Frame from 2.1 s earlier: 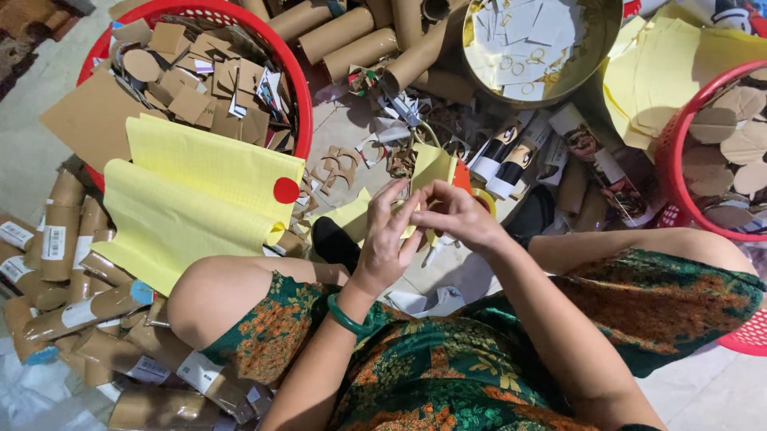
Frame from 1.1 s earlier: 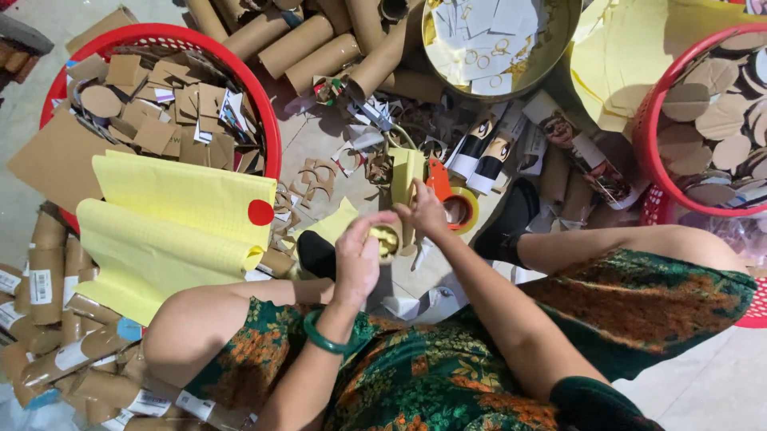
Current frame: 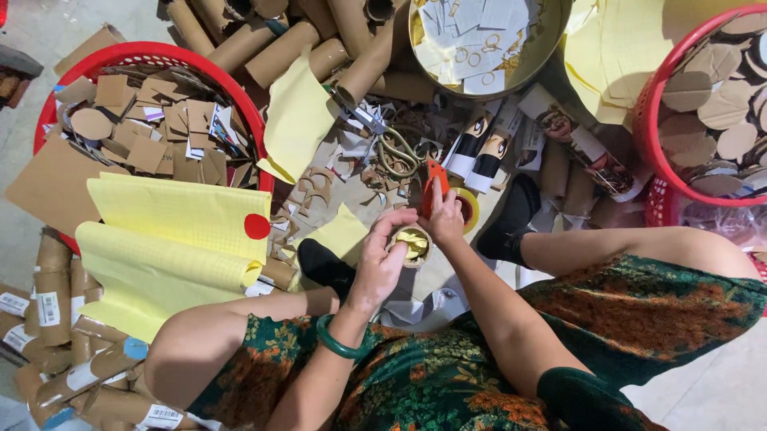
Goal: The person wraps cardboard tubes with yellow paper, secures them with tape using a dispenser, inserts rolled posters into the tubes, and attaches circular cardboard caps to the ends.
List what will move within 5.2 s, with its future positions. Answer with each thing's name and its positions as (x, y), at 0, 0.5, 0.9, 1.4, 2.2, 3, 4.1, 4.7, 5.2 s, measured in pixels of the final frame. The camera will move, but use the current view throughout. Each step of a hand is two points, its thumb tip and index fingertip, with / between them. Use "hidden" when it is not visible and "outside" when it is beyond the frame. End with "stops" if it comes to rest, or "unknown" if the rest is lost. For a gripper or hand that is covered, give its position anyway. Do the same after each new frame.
long cardboard tube with barcode label: (410, 245) (403, 228) (416, 218) (388, 246) (415, 233) (475, 198) (570, 216) (567, 204) (567, 204)
orange tape dispenser: (443, 198) (444, 184) (508, 228) (507, 258) (535, 272) (687, 261) outside outside outside
left hand: (400, 241)/(411, 220) (390, 219)/(403, 202) (401, 207)/(415, 190) (374, 238)/(388, 221) (400, 227)/(408, 211) (461, 190)/(478, 174) (579, 203)/(587, 190) (682, 125)/(697, 105) (762, 112)/outside
right hand: (418, 222)/(438, 176) (440, 192)/(461, 160) (488, 203)/(502, 145) (499, 221)/(512, 160) (517, 235)/(524, 173) (600, 252)/(616, 185) (724, 275)/(740, 229) (704, 268)/(713, 236) (725, 271)/(732, 238)

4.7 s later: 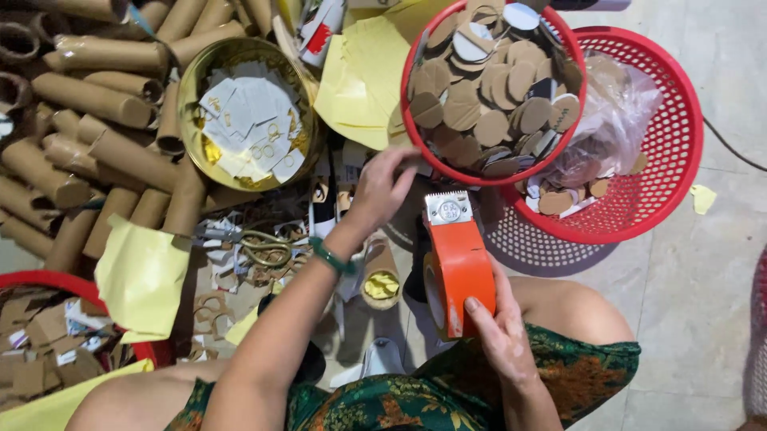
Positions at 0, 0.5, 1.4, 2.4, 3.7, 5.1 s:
long cardboard tube with barcode label: (380, 275) (380, 275) (380, 275) (380, 275) (380, 275) (359, 285)
orange tape dispenser: (457, 263) (473, 263) (460, 283) (444, 380) (499, 367) (460, 344)
left hand: (413, 171)/(414, 151) (459, 137)/(458, 85) (370, 308)/(350, 250) (354, 298)/(370, 302) (290, 253)/(293, 256) (371, 320)/(343, 242)
right hand: (469, 299)/(479, 254) (483, 296)/(492, 251) (479, 316)/(483, 268) outside/(461, 348) (525, 419)/(516, 342) (493, 393)/(478, 319)

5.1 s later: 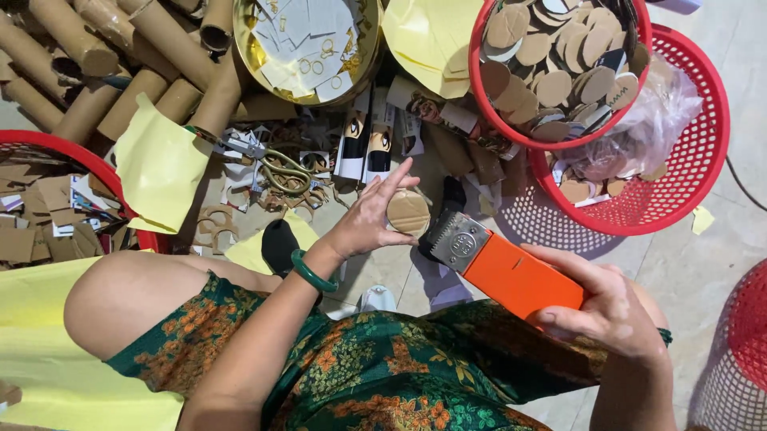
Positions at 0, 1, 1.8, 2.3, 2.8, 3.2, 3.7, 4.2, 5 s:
long cardboard tube with barcode label: (405, 213) (397, 206) (397, 197) (362, 134) (366, 166) (351, 176) (258, 164) (296, 183) (346, 194)
orange tape dispenser: (509, 273) (534, 263) (482, 221) (530, 166) (554, 162) (516, 170) (390, 187) (366, 233) outside
round cardboard cap: (407, 212) (408, 209) (400, 194) (323, 37) (361, 30) (352, 32) (302, 27) (248, 20) (349, 34)
left hand: (414, 245)/(410, 161) (337, 175)/(340, 175) (416, 190)/(404, 170) (382, 136)/(367, 125) (352, 132)/(382, 143) (323, 150)/(370, 159) (205, 125)/(278, 140) (280, 174)/(297, 165) (347, 240)/(327, 194)
right hand: (538, 316)/(529, 254) (544, 296)/(542, 242) (463, 264)/(459, 215) (545, 205)/(555, 152) (567, 196)/(578, 147) (545, 194)/(553, 142) (403, 193)/(409, 153) (372, 213)/(376, 211) (363, 59)/(324, 40)

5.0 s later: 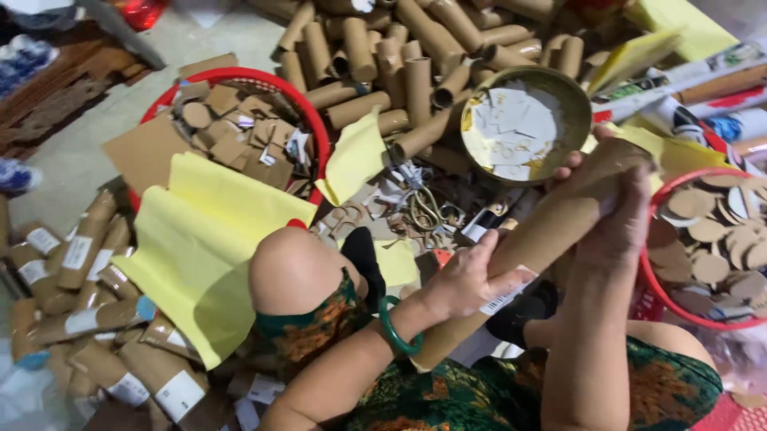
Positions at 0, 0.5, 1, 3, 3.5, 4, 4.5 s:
long cardboard tube with barcode label: (533, 245) (506, 272) (445, 249) hidden hidden hidden hidden
round cardboard cap: (628, 147) (624, 146) (514, 123) hidden hidden hidden hidden
round gold tin of paper slips and rubber bands: (525, 125) (525, 125) (525, 125) (525, 125) (525, 125) (517, 119) (530, 95)
left hand: (528, 278)/(514, 237) (440, 348)/(477, 311) (421, 345)/(409, 278) unknown
right hand: (650, 168)/(600, 140) (659, 185)/(591, 147) (537, 149)/(490, 116) (634, 166)/(614, 144) (739, 139)/(713, 110) (520, 173)/(527, 154) (521, 174)/(519, 171)

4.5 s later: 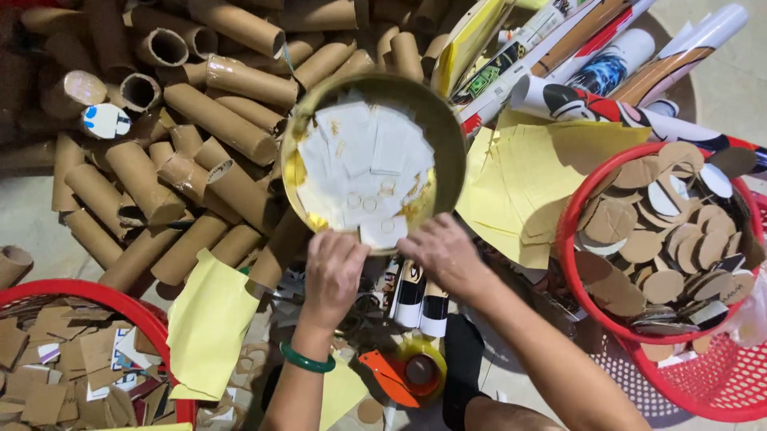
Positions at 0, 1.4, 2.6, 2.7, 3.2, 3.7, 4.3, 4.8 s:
round gold tin of paper slips and rubber bands: (374, 164) (512, 138) (516, 150) stops
small rolled printed posters: (476, 254) (476, 254) (468, 258) (462, 279) (422, 279) (412, 298) stops
white barcode shipping label: hidden (475, 248) (468, 259) (466, 270) (422, 265) (416, 284) (414, 288) (419, 294)
left hand: (365, 249)/(368, 246) (418, 264)/(423, 262) (443, 284)/(443, 274) (437, 280)/(446, 277) (414, 284)/(427, 270) (424, 310)/(422, 283) (423, 308)/(425, 283) (427, 308)/(421, 277)
right hand: (416, 249)/(412, 246) (492, 194)/(491, 185) (474, 294)/(466, 285) (466, 311)/(459, 300) (432, 295)/(431, 282) (432, 298)/(434, 285) (479, 222)/(479, 198) (436, 282)/(435, 279)

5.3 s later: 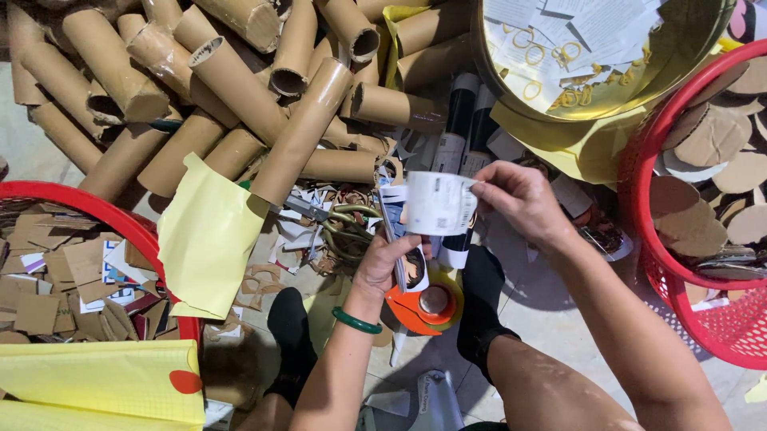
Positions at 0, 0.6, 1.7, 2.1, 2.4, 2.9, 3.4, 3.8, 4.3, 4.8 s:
small rolled printed posters: (399, 233) (381, 128) (395, 197) (383, 198) (380, 215) (399, 225) (392, 218) (381, 204) (425, 206) (456, 212)
white barcode shipping label: (440, 204) (464, 202) (465, 200) (447, 207) (431, 187) (445, 182) (435, 185) (439, 183) (463, 182) hidden
short cardboard tube: (398, 109) (398, 109) (439, 192) (418, 188) (423, 154) stops
left hand: (418, 239)/(423, 221) (405, 126)/(378, 110) (413, 195)/(411, 173) (402, 197)/(400, 180) (402, 216)/(400, 194) (423, 234)/(423, 198) (423, 229)/(418, 217) (410, 214)/(398, 197) (439, 218)/(420, 184) (454, 224)/(437, 185)
right hand: (474, 190)/(471, 190) (489, 187)/(485, 187) (441, 195)/(430, 184) (444, 194)/(433, 174) (459, 182)/(456, 179) (463, 186)/(459, 188) (467, 189)/(461, 192) (468, 190)/(468, 194) (452, 211)/(447, 210) (455, 225)/(460, 200)

